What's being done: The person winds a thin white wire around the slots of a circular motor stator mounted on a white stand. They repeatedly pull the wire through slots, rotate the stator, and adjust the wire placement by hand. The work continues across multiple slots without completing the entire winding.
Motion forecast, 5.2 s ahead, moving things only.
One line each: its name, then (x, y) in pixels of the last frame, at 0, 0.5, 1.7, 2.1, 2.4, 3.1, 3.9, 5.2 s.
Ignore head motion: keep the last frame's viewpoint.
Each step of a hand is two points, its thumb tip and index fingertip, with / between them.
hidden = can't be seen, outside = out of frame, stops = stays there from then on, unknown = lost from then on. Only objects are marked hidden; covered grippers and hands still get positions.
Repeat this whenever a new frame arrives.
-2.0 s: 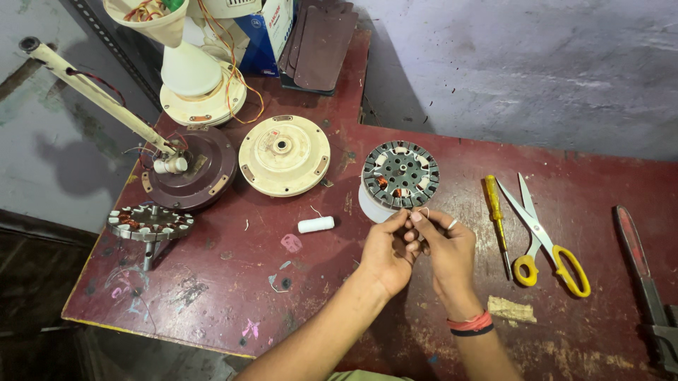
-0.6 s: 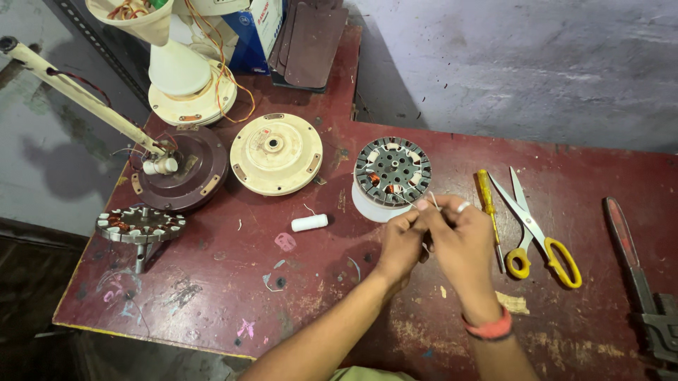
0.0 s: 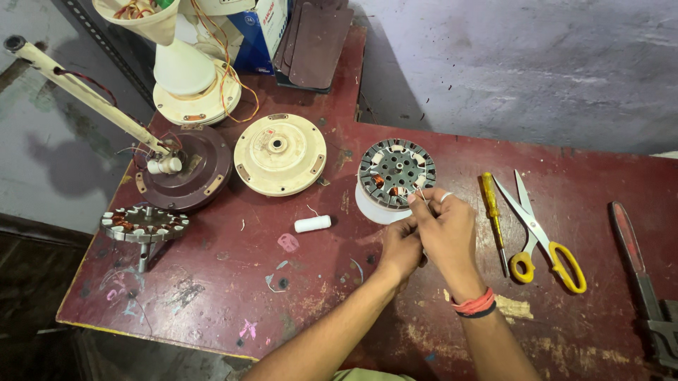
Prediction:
thin white wire: (416, 195) (399, 202) (399, 203) (389, 221) (392, 224) (393, 217) (394, 208) (386, 212)
left hand: (426, 225)/(438, 233) (375, 216)/(379, 210) (393, 175)/(392, 175) (389, 177)/(391, 175) (388, 178)/(392, 173) (381, 172)/(386, 163) (390, 200)/(392, 205) (379, 219)/(383, 213)
right hand: (413, 199)/(415, 198) (400, 209)/(402, 200) (400, 215)/(403, 205) (386, 241)/(386, 233) (389, 238)/(390, 233) (391, 235)/(392, 230) (408, 223)/(404, 209) (398, 216)/(390, 210)

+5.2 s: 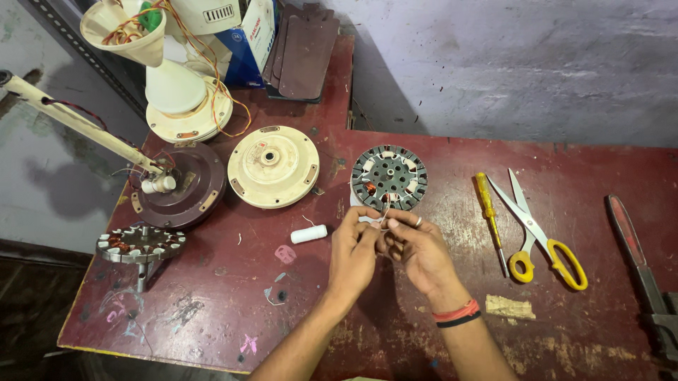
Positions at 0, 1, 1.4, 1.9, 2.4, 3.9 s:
thin white wire: (383, 217) (385, 219) (396, 228) (392, 259) (385, 268) (397, 226)
left hand: (376, 225)/(380, 218) (378, 228)/(383, 224) (389, 230)/(389, 214) (390, 234)/(397, 225) (391, 237)/(395, 222) (392, 213)/(399, 221)
right hand: (395, 220)/(387, 215) (395, 220)/(388, 221) (410, 249)/(404, 253) (405, 312)/(403, 317) (380, 338)/(385, 344) (402, 235)/(395, 256)

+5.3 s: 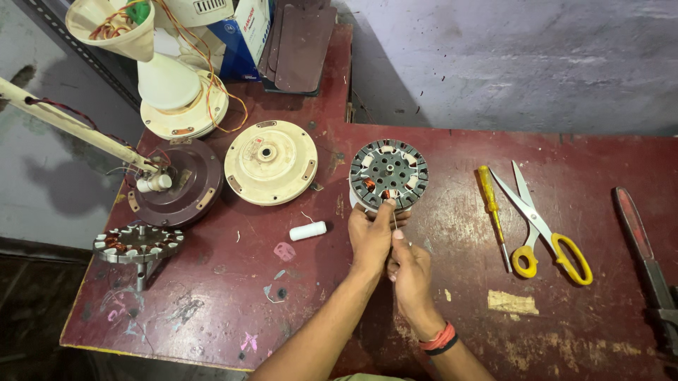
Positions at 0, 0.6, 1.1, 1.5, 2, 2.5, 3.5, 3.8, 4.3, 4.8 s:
thin white wire: (395, 220) (393, 228) (394, 230) (394, 229) (394, 226) (391, 224) (423, 255) (403, 235) (389, 218) (386, 220)
left hand: (390, 201)/(389, 193) (389, 200)/(379, 193) (389, 199)/(373, 193) (388, 198)/(374, 192) (389, 195)/(374, 190) (388, 191)/(375, 189) (402, 266)/(404, 256) (409, 283)/(413, 259) (370, 248)/(369, 232) (384, 212)/(387, 213)
right hand: (401, 234)/(397, 260) (365, 250)/(389, 266) (368, 244)/(395, 267) (367, 244)/(396, 265) (366, 241)/(396, 262) (365, 236)/(390, 259) (475, 251)/(467, 237) (427, 222)/(453, 205) (389, 224)/(425, 185) (394, 235)/(401, 208)

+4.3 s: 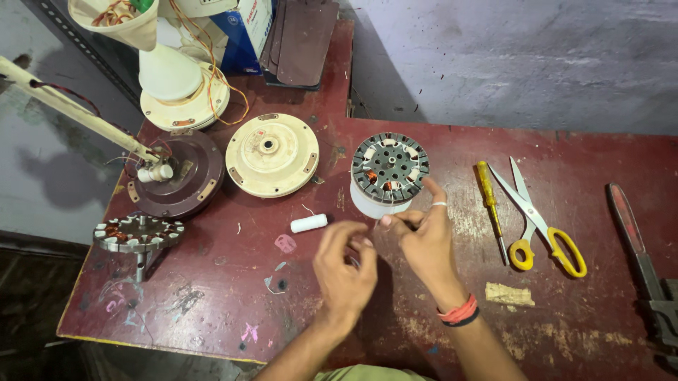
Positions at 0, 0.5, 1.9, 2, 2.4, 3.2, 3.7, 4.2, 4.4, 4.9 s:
thin white wire: (388, 213) (385, 214) (398, 212) (397, 210) (410, 205) (409, 196) (404, 198) (397, 199) (397, 203) (396, 197)
left hand: (370, 242)/(369, 226) (383, 207)/(386, 208) (389, 201)/(393, 207) (388, 201)/(393, 207) (392, 201)/(395, 205) (394, 199)/(398, 205) (380, 189)/(378, 178) (389, 189)/(386, 180) stops
right hand: (388, 218)/(424, 180) (394, 229)/(400, 202) (406, 214)/(410, 207) (402, 215)/(406, 207) (403, 209)/(407, 202) (406, 201)/(409, 195) (400, 204)/(404, 195) (397, 204)/(402, 196) (393, 207)/(400, 197) (394, 201)/(398, 194)

